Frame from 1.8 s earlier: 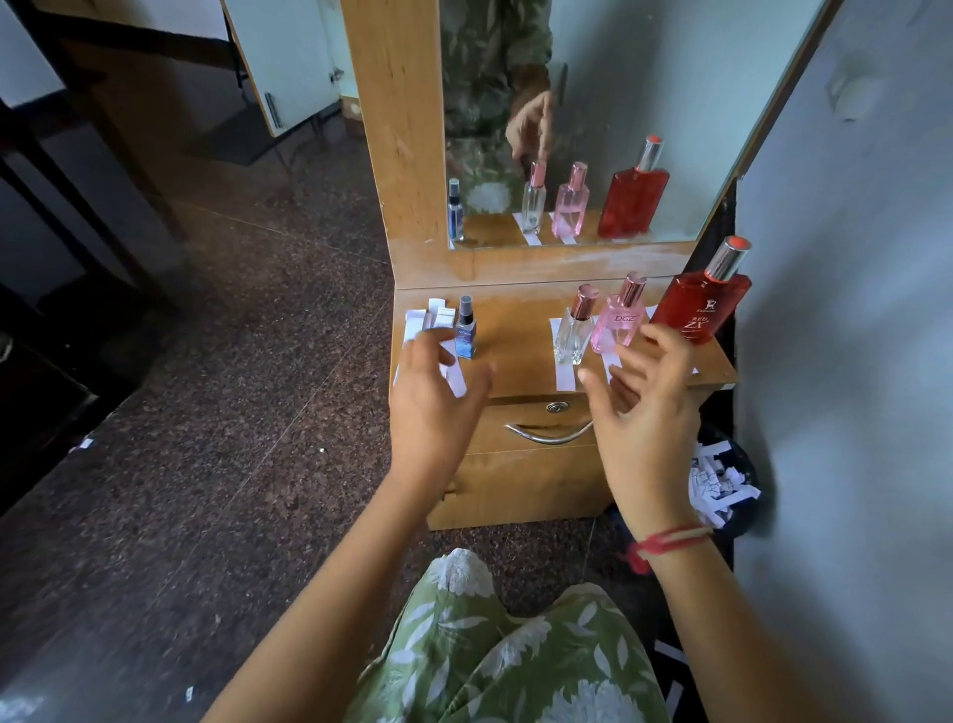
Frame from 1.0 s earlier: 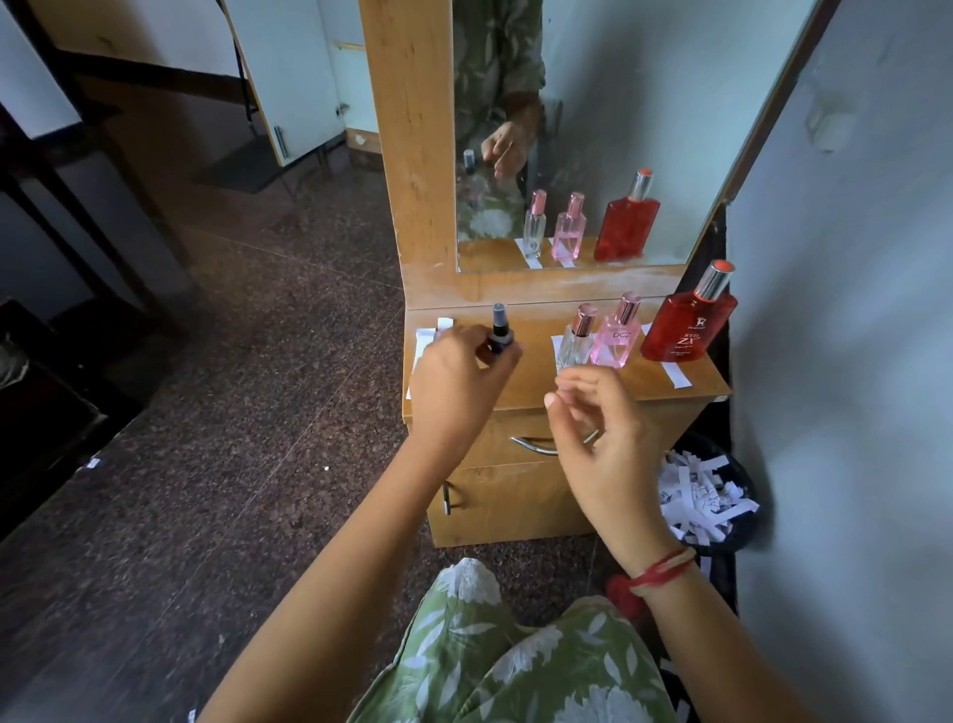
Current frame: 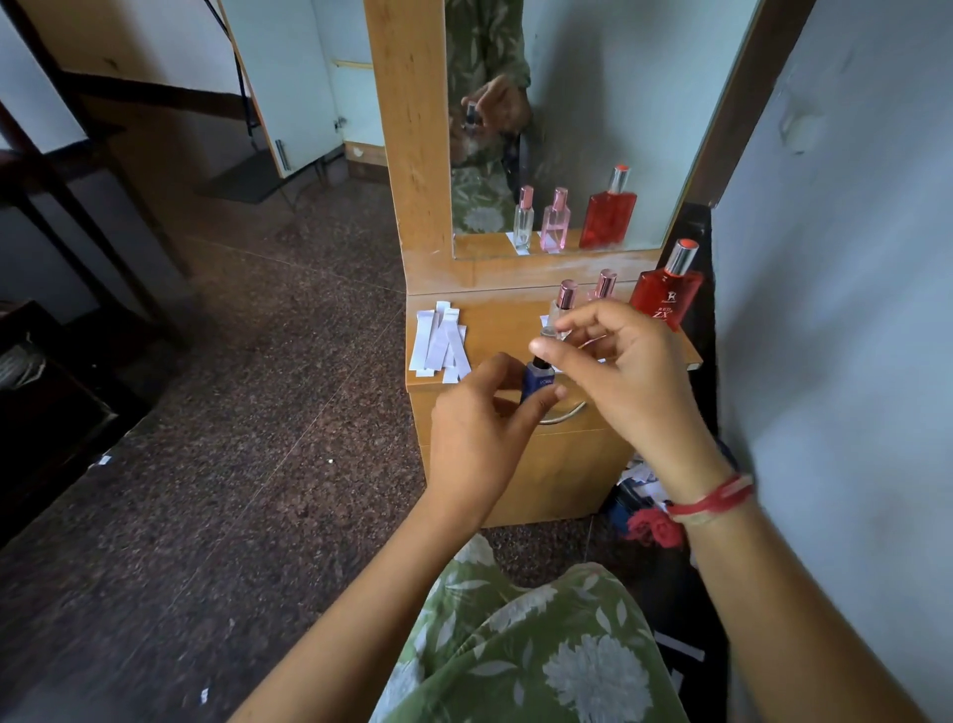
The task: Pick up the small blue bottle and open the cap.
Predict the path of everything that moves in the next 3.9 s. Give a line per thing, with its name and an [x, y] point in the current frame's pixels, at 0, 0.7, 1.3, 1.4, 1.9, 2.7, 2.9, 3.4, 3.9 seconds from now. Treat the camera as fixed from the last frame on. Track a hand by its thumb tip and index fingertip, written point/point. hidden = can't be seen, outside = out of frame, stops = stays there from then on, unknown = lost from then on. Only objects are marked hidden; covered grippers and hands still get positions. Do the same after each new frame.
small clear bottle cap: [546, 341] [541, 353] [541, 356] [546, 354] [551, 355] [554, 353] [559, 357] [552, 351] [547, 365]
left hand: [563, 384]/[532, 385] [560, 394]/[527, 389] [556, 405]/[531, 400] [560, 409]/[532, 401] [559, 402]/[532, 394] [562, 395]/[536, 385] [569, 399]/[542, 387] [561, 395]/[531, 385] [559, 392]/[542, 384]
right hand: [535, 338]/[550, 329] [516, 354]/[542, 351] [540, 381]/[506, 354] [525, 385]/[508, 357] [546, 375]/[526, 365] [549, 379]/[534, 358] [539, 374]/[564, 374] [531, 356]/[539, 333] [529, 363]/[543, 368]

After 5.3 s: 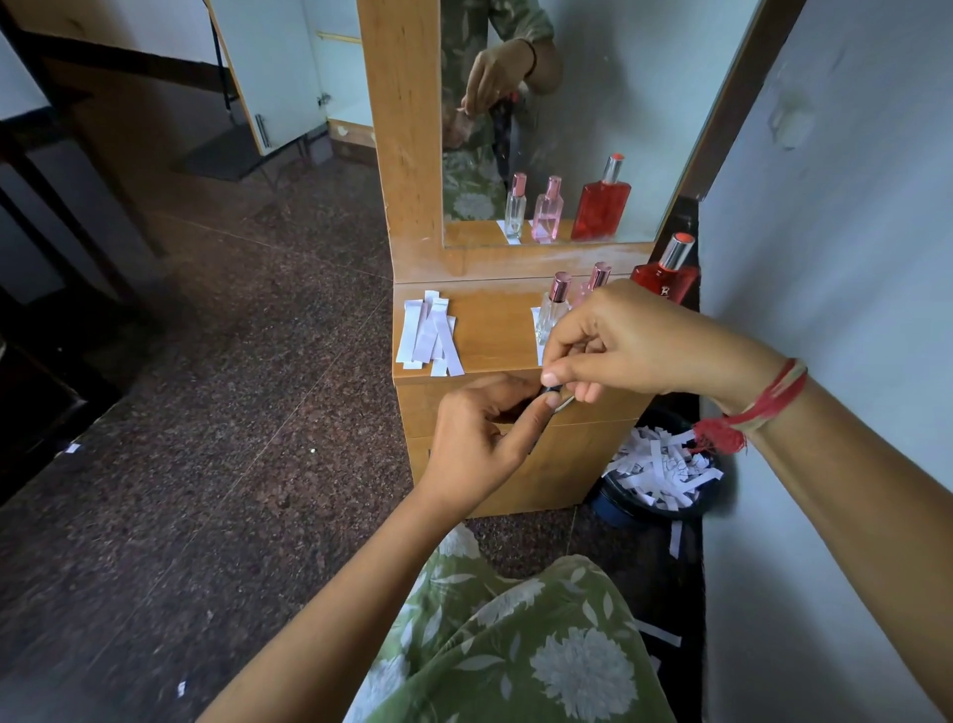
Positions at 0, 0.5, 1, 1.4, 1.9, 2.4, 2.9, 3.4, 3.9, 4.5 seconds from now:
small blue spray bottle: [536, 401] [532, 398] [530, 414] [527, 414] [534, 403] [516, 399] [504, 380] [502, 380] [466, 377] [419, 375]
small clear bottle cap: [557, 383] [553, 376] [561, 393] [554, 394] [560, 352] [608, 331] [605, 339] [612, 338] [545, 342] [411, 312]
left hand: [551, 390]/[551, 399] [546, 383]/[547, 389] [553, 396]/[551, 390] [551, 396]/[543, 407] [538, 389]/[525, 425] [531, 397]/[514, 402] [519, 379]/[509, 385] [516, 379]/[509, 379] [479, 378]/[475, 385] [430, 376]/[427, 375]
right hand: [538, 375]/[543, 380] [527, 370]/[565, 377] [521, 375]/[571, 396] [529, 376]/[558, 394] [561, 362]/[554, 346] [605, 345]/[608, 324] [602, 337]/[611, 322] [608, 337]/[629, 314] [538, 352]/[549, 329] [412, 318]/[405, 310]

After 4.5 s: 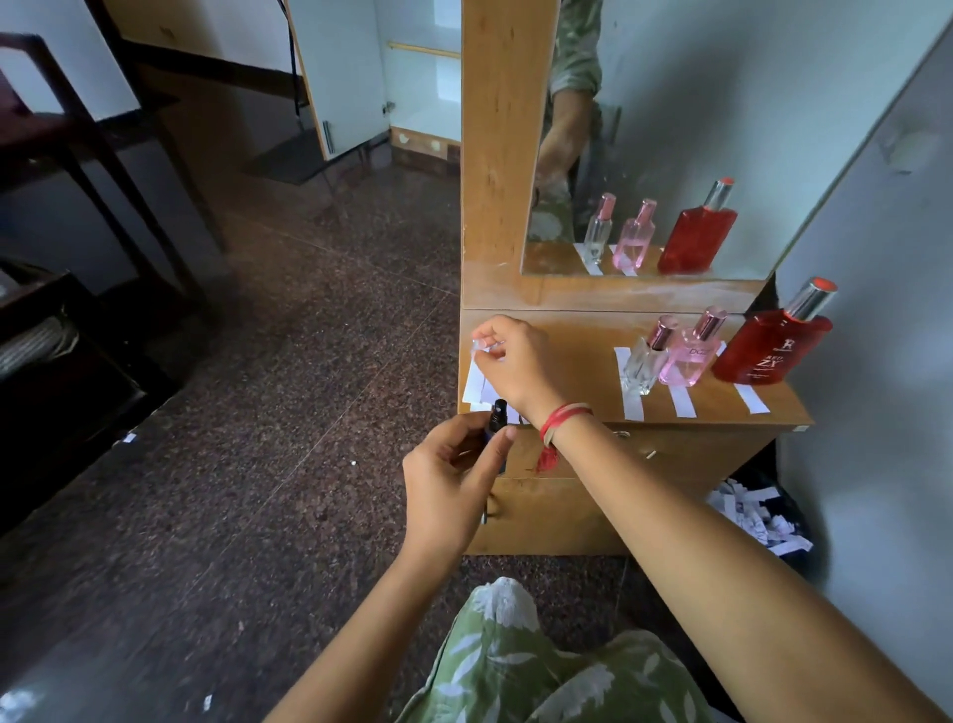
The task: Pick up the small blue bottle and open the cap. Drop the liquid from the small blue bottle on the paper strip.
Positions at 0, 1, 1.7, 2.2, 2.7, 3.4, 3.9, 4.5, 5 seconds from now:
small blue spray bottle: [496, 428] [473, 424] [573, 439] [590, 476] [632, 497] [636, 491] [661, 528] [643, 508] [635, 509]
white paper strip: hidden hidden hidden hidden hidden hidden [600, 444] [599, 514] [560, 509]
left hand: [509, 431]/[504, 429] [487, 422]/[481, 413] [586, 434]/[575, 426] [602, 440]/[600, 441] [550, 421]/[552, 382] [527, 385]/[529, 388] [587, 498]/[592, 481] [585, 476]/[585, 479] [552, 472]/[566, 499]
right hand: [483, 352]/[475, 342] [498, 335]/[506, 294] [563, 465]/[582, 418] [577, 480]/[607, 402] [616, 497]/[645, 437] [620, 487]/[650, 430] [636, 468]/[620, 462] [584, 502]/[603, 442] [583, 495]/[607, 434]

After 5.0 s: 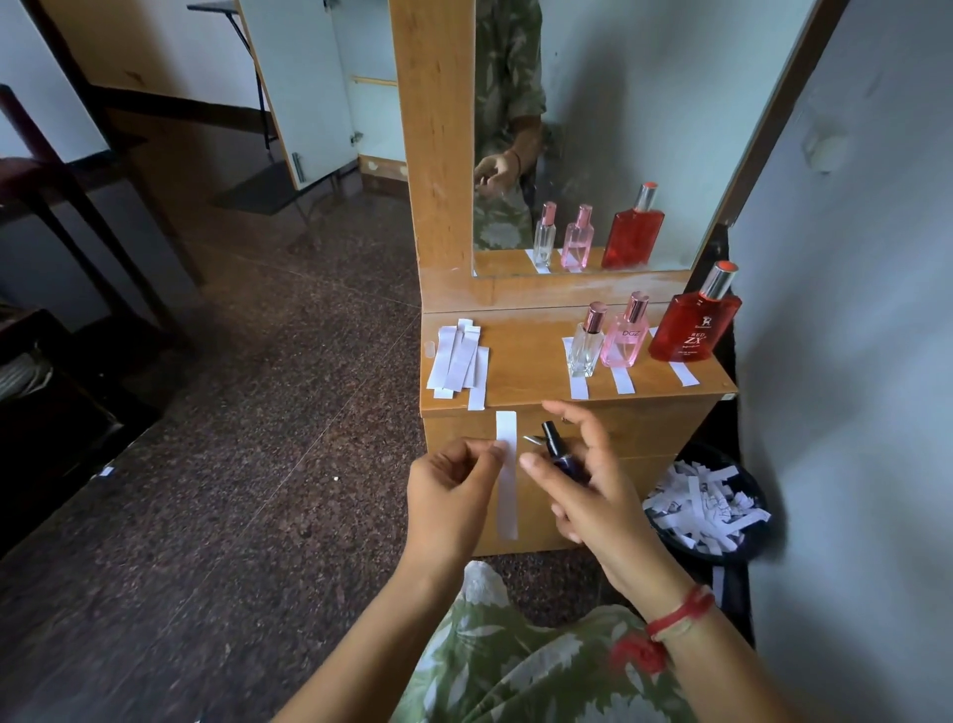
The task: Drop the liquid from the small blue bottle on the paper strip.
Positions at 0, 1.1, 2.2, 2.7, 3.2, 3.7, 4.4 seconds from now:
small blue spray bottle: [566, 462] [572, 446] [619, 436] [603, 441] [608, 441] [586, 400] [564, 373]
white paper strip: [506, 473] [523, 480] [560, 468] [557, 471] [549, 394] [546, 372] [540, 369]
left hand: [498, 442]/[510, 463] [515, 445]/[527, 461] [551, 442]/[564, 464] [550, 442]/[561, 463] [539, 377]/[547, 395] [535, 352]/[535, 358] [523, 356]/[526, 357]
right hand: [521, 455]/[539, 401] [552, 437]/[531, 415] [592, 421]/[601, 375] [573, 425]/[609, 351] [566, 426]/[594, 384] [569, 400]/[584, 362] [562, 377]/[584, 338]

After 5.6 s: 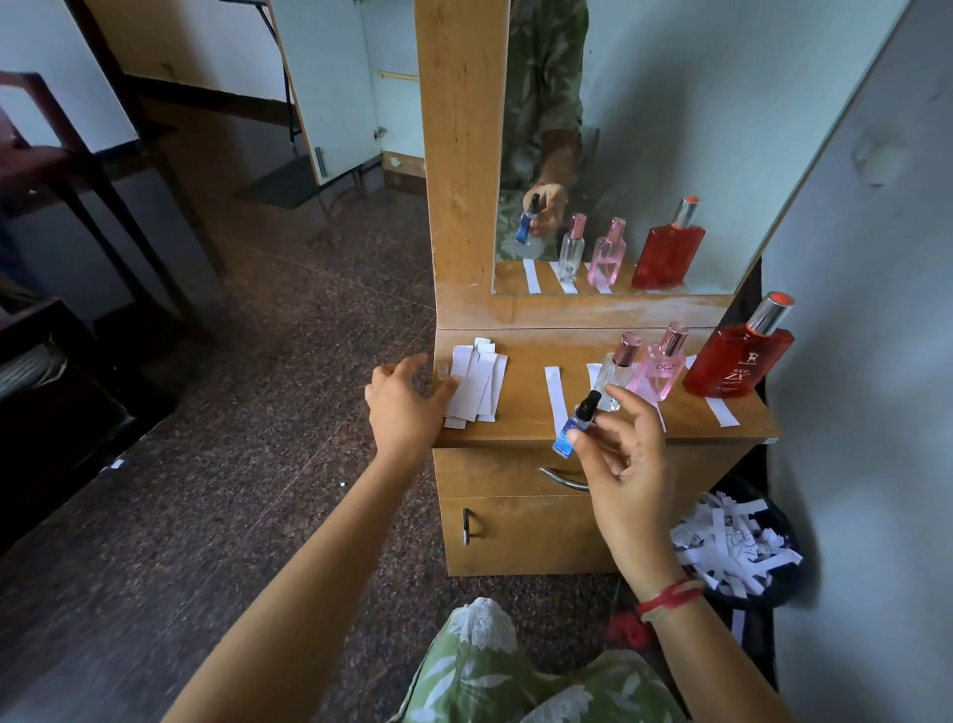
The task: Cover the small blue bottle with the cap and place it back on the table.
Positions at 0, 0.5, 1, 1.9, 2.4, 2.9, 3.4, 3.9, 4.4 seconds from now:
small blue spray bottle: [573, 429] [575, 437] [572, 441] [596, 485] [595, 491] [564, 525] [601, 412] [562, 377] [562, 381]
small clear bottle cap: [442, 370] [438, 371] [454, 382] [558, 456] [561, 472] [544, 500] [608, 374] [566, 350] [570, 352]
left hand: [454, 371]/[423, 353] [448, 365]/[434, 363] [465, 375]/[458, 375] [540, 454]/[562, 429] [560, 472]/[556, 456] [546, 484]/[548, 477] [504, 448]/[496, 427] [458, 421]/[454, 405] [454, 431]/[450, 419]
right hand: [573, 437]/[604, 392] [571, 445]/[604, 399] [567, 447]/[592, 415] [574, 493]/[571, 453] [568, 495]/[597, 450] [550, 521]/[584, 494] [586, 412]/[621, 376] [553, 377]/[575, 356] [548, 390]/[585, 367]

